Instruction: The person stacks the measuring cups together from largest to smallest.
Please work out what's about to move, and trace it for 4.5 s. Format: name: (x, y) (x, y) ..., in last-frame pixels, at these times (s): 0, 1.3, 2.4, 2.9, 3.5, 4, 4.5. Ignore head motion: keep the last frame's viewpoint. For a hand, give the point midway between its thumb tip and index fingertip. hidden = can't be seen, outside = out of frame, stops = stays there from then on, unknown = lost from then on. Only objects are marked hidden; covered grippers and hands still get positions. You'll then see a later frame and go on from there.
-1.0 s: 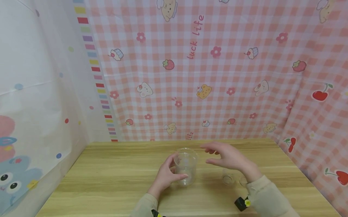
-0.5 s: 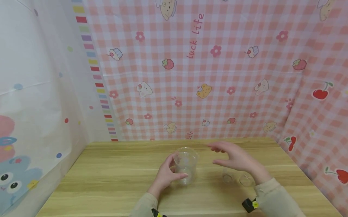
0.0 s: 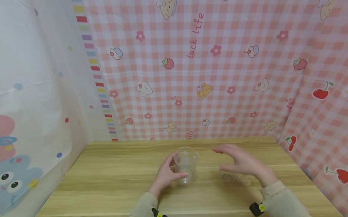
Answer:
right hand: (213, 156) (222, 170) (223, 169) stops

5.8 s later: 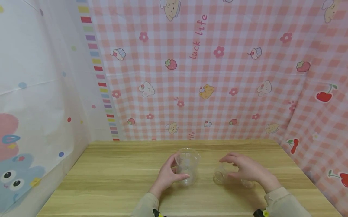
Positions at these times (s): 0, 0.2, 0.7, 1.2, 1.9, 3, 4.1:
small clear plastic measuring cup: (224, 172) (223, 172) (220, 170) (219, 165) (219, 159) (210, 152) (195, 151)
right hand: (221, 165) (219, 164) (217, 163) (216, 160) (216, 154) (208, 147) (195, 146)

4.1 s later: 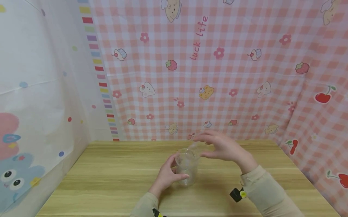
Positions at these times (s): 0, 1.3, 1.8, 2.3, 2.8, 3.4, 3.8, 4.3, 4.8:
small clear plastic measuring cup: (195, 151) (191, 155) (189, 158) (188, 160) (188, 162) (187, 163) (186, 164) stops
right hand: (195, 146) (190, 151) (188, 153) (186, 156) (185, 157) (183, 158) (182, 159) (181, 160) (180, 160)

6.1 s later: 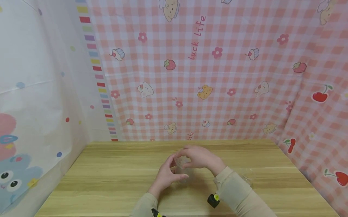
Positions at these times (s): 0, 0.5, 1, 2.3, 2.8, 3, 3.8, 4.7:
right hand: (178, 160) (178, 160) (179, 160) (179, 160) (179, 159) (178, 159) (181, 157) (189, 157)

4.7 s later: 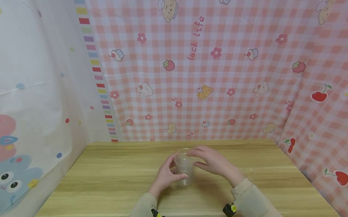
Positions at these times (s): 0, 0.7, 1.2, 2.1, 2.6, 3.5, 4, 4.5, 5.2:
right hand: (188, 158) (200, 159) (209, 161) (221, 163) (225, 166) (232, 171) (234, 173) (236, 174) (237, 176)

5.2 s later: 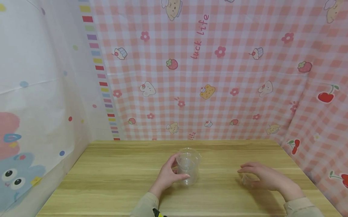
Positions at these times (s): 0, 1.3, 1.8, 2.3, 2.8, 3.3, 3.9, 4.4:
smallest clear plastic measuring cup: (249, 179) (248, 179) (247, 178) (245, 177) (242, 176) (238, 174) (233, 168) (232, 163)
right hand: (240, 176) (239, 175) (239, 175) (238, 172) (236, 170) (231, 168) (229, 163) (229, 158)

